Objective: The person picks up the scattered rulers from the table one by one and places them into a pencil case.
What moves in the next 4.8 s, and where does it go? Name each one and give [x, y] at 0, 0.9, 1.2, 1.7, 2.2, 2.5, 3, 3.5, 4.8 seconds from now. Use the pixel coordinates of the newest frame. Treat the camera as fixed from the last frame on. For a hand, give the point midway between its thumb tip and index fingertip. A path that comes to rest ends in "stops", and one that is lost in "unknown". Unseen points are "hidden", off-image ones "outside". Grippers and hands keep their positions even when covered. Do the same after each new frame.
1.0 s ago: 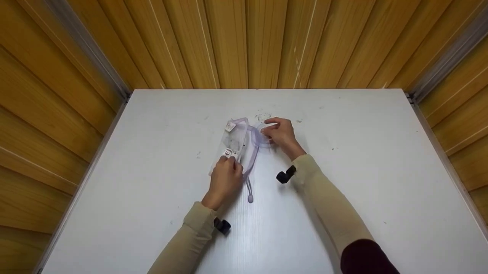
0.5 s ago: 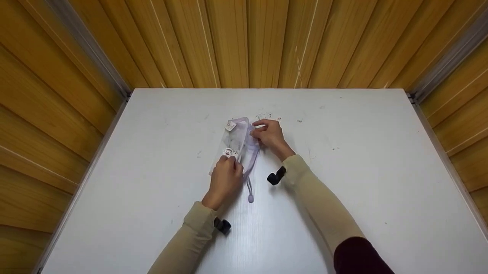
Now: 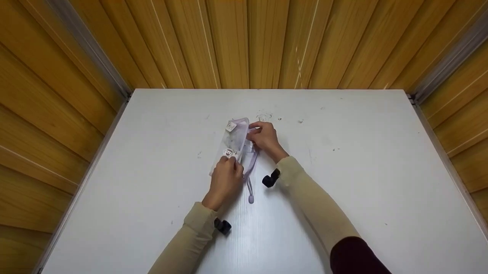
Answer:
right hand: [251, 134] [251, 137] [251, 138] [250, 140] [249, 140] [247, 139] [246, 140] [249, 140] [262, 134]

